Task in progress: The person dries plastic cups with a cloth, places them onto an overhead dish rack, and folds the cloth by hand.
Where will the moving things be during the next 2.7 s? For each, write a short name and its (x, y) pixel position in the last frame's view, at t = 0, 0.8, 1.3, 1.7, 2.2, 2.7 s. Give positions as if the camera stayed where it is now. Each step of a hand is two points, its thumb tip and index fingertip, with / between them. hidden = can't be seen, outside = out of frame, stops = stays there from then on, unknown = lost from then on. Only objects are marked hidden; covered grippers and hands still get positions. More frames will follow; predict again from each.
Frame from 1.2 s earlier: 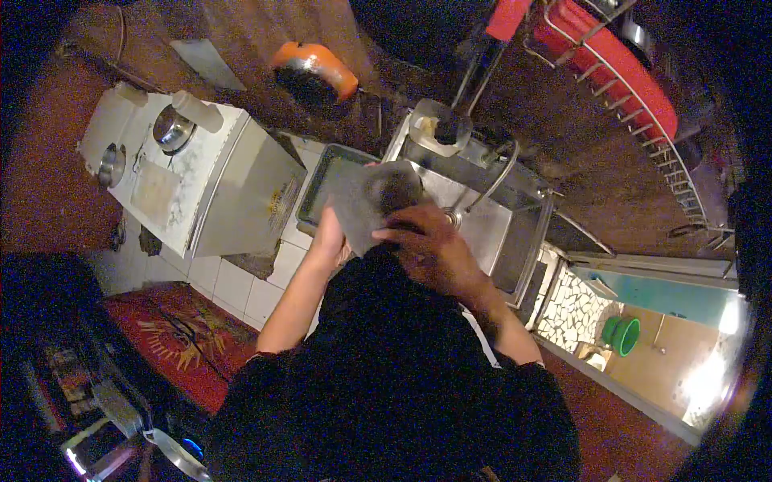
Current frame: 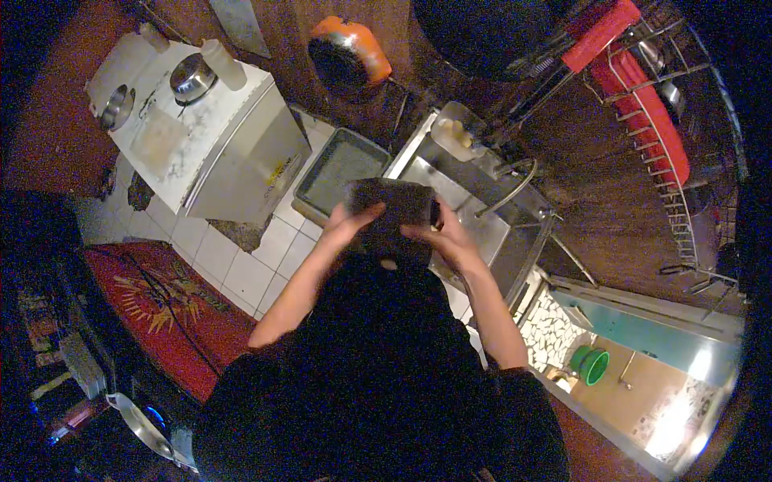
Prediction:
grey cloth: (390, 217) (345, 253) (305, 306) (308, 305) (348, 275) (336, 267)
left hand: (381, 206)/(374, 192) (341, 262)/(354, 229) (322, 304)/(324, 304) (327, 303)/(322, 300) (353, 276)/(347, 268) (347, 267)/(343, 272)
right hand: (408, 225)/(415, 195) (371, 250)/(368, 248) (417, 308)/(420, 285) (391, 405)/(395, 400) (356, 403)/(358, 399) (345, 382)/(349, 377)

